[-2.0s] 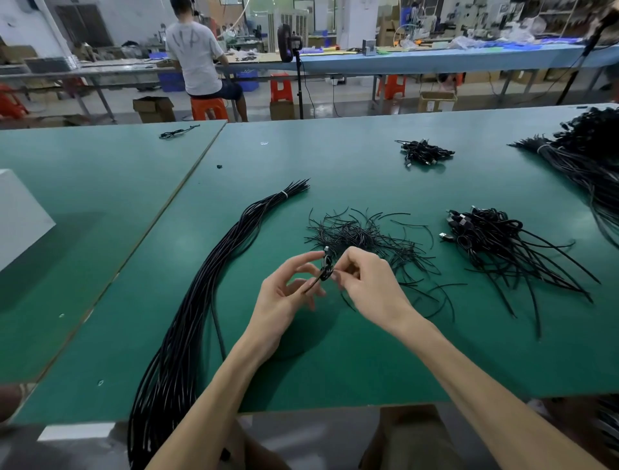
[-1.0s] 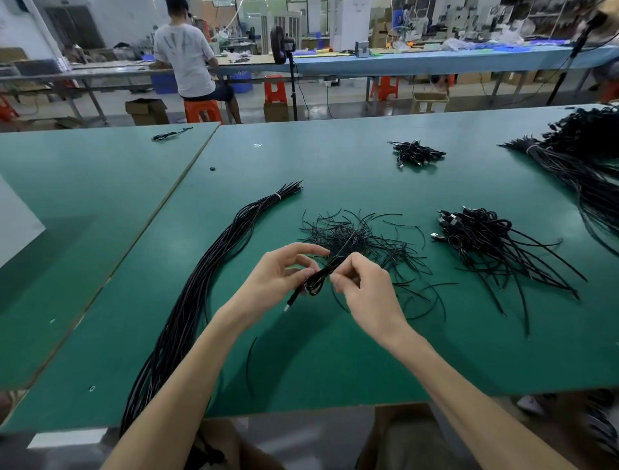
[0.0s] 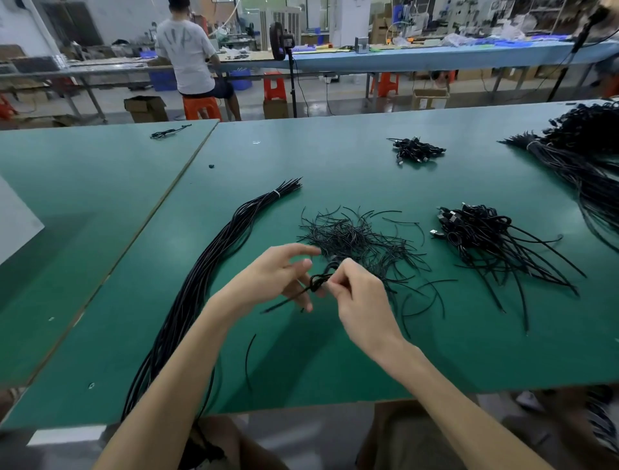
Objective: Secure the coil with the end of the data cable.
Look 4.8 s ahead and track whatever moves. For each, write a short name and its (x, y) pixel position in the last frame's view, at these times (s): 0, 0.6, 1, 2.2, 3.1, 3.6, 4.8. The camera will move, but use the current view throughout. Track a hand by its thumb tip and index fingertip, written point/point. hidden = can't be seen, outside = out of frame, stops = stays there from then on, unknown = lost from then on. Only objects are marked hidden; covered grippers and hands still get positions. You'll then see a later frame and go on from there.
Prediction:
black USB data cable: (318, 281) (322, 273) (321, 286) (328, 276) (319, 298) (314, 294) (315, 285)
left hand: (309, 262)/(321, 258) (325, 257)/(316, 284) (319, 269)/(324, 291) (324, 279)/(327, 272) (329, 287)/(319, 299) (321, 278)/(320, 294) (319, 278)/(317, 275)
right hand: (332, 284)/(337, 293) (342, 271)/(342, 278) (344, 282)/(342, 289) (336, 280)/(344, 289) (328, 294)/(337, 297) (339, 275)/(335, 274) (328, 296)/(308, 302)

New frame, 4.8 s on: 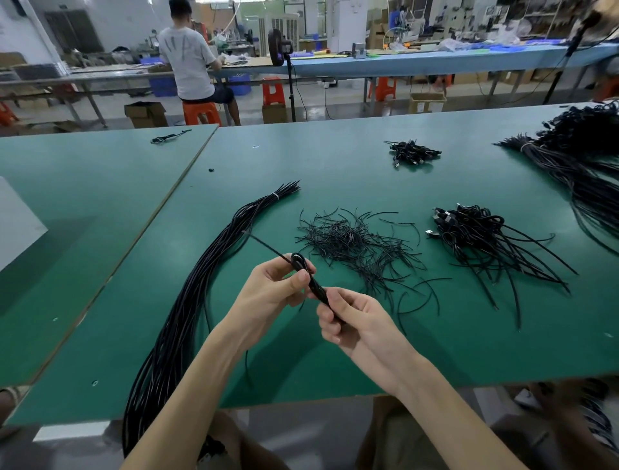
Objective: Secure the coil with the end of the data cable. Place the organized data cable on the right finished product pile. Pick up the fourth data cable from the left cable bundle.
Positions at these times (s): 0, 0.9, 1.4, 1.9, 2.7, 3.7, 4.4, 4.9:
black USB data cable: (312, 282) (326, 278) (343, 292) (406, 238) hidden hidden hidden hidden
black USB data cable: hidden hidden hidden hidden hidden (255, 276) (247, 305) (255, 290)
left hand: (316, 275)/(315, 273) (321, 271)/(328, 283) (331, 278)/(346, 311) (410, 234)/(408, 250) (230, 254)/(228, 252) (267, 256)/(269, 259) (254, 264)/(258, 246) (237, 254)/(247, 237)
right hand: (325, 293)/(306, 300) (341, 283)/(338, 286) (353, 272)/(346, 289) (351, 286)/(342, 293) (344, 294)/(330, 291) (322, 280)/(307, 274) (265, 280)/(262, 268) (280, 252)/(276, 230)

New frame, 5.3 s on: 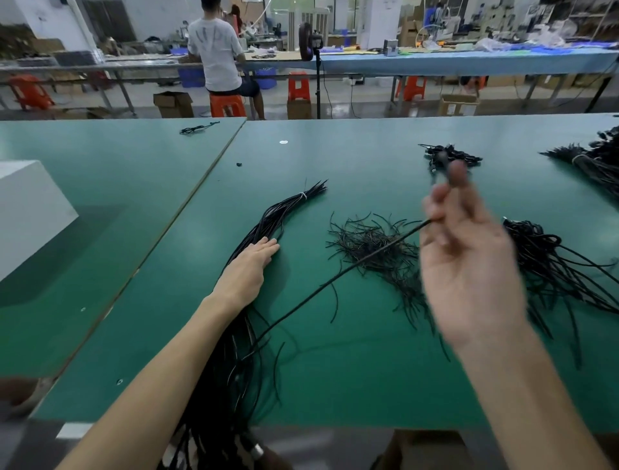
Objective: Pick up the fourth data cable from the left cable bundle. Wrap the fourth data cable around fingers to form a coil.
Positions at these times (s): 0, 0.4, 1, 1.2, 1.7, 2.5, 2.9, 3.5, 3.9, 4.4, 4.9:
black USB data cable: (343, 272) (349, 275) (366, 269) (364, 298) (363, 314) (358, 328) (356, 333) (363, 338) (374, 303) (364, 296) (326, 310)
left hand: (261, 256)/(275, 238) (328, 246)/(333, 282) (298, 225)/(306, 235) (284, 239)/(300, 241) (271, 238)/(283, 233) (275, 236)/(303, 226) (270, 236)/(301, 230) (276, 236)/(300, 227) (300, 252)/(312, 279) (301, 248)/(296, 261) (299, 242)/(324, 241)
right hand: (439, 205)/(436, 173) (436, 214)/(439, 195) (420, 258)/(419, 241) (397, 279)/(395, 262) (388, 292)/(385, 279) (388, 294)/(383, 280) (380, 300)/(374, 286) (379, 302)/(370, 292) (427, 282)/(424, 269) (383, 294)/(383, 265) (335, 331)/(331, 301)

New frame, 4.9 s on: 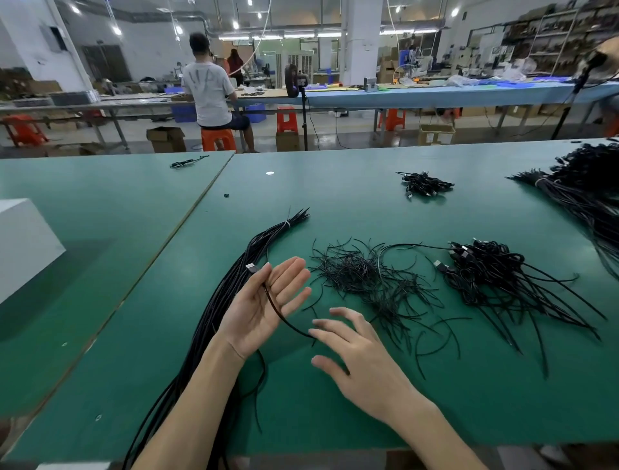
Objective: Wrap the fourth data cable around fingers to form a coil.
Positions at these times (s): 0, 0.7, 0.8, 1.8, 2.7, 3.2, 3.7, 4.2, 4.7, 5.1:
black USB data cable: (305, 333) (291, 346) (289, 348) (312, 331) (314, 317) (313, 316) (302, 321) (299, 315) (302, 324) (301, 317)
left hand: (277, 268)/(302, 266) (300, 289)/(339, 306) (302, 295)/(338, 322) (331, 309)/(354, 336) (317, 298)/(336, 290) (314, 290)/(340, 312) (300, 276)/(341, 298) (306, 286)/(306, 330) (304, 286)/(313, 326) (303, 280)/(305, 320)
right hand: (314, 354)/(311, 324) (343, 341)/(339, 339) (348, 335)/(343, 335) (352, 320)/(357, 327) (330, 338)/(326, 336) (332, 335)/(325, 331) (322, 349)/(313, 332) (318, 348)/(307, 331) (321, 345)/(316, 331) (321, 344)/(318, 323)

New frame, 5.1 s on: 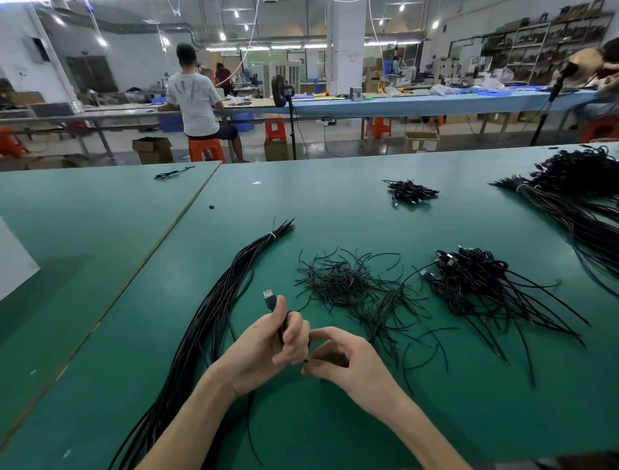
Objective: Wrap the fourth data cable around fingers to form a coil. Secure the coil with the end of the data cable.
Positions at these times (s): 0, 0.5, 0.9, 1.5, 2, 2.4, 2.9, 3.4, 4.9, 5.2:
black USB data cable: (284, 334) (286, 340) (285, 346) (295, 319) (292, 322) (287, 330) (291, 334) (293, 337) (308, 335) (308, 335)
left hand: (287, 296)/(289, 338) (251, 278)/(258, 307) (260, 282)/(249, 319) (311, 318)/(298, 340) (299, 306)/(322, 300) (285, 293)/(320, 330) (291, 299)/(261, 345) (302, 314)/(291, 364) (304, 299)/(293, 345) (305, 301)/(293, 346)
right hand: (306, 363)/(303, 340) (302, 360)/(301, 376) (307, 354)/(316, 371) (328, 334)/(327, 346) (319, 356)/(305, 341) (308, 362)/(296, 349) (295, 365)/(320, 375) (318, 348)/(314, 352) (310, 356)/(303, 329) (308, 358)/(305, 326)

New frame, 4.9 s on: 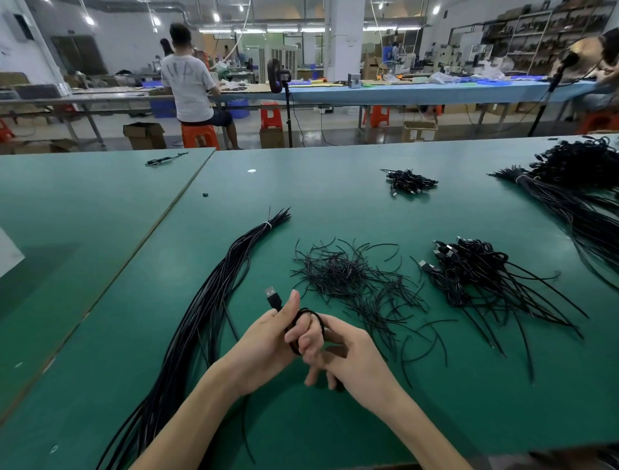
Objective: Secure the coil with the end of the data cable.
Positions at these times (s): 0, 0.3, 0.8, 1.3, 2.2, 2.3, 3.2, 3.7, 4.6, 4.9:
left hand: (302, 290)/(290, 338) (302, 293)/(290, 338) (302, 293)/(299, 339) (298, 292)/(301, 336) (309, 323)/(304, 317) (310, 323)/(307, 303) (306, 326)/(311, 322) (313, 321)/(315, 324) stops
right hand: (306, 348)/(300, 321) (305, 351)/(302, 318) (311, 349)/(309, 307) (315, 344)/(314, 305) (317, 338)/(319, 304) (316, 339)/(317, 304) (295, 346)/(307, 338) (319, 337)/(318, 345) (318, 329)/(318, 353) (315, 333)/(305, 339)

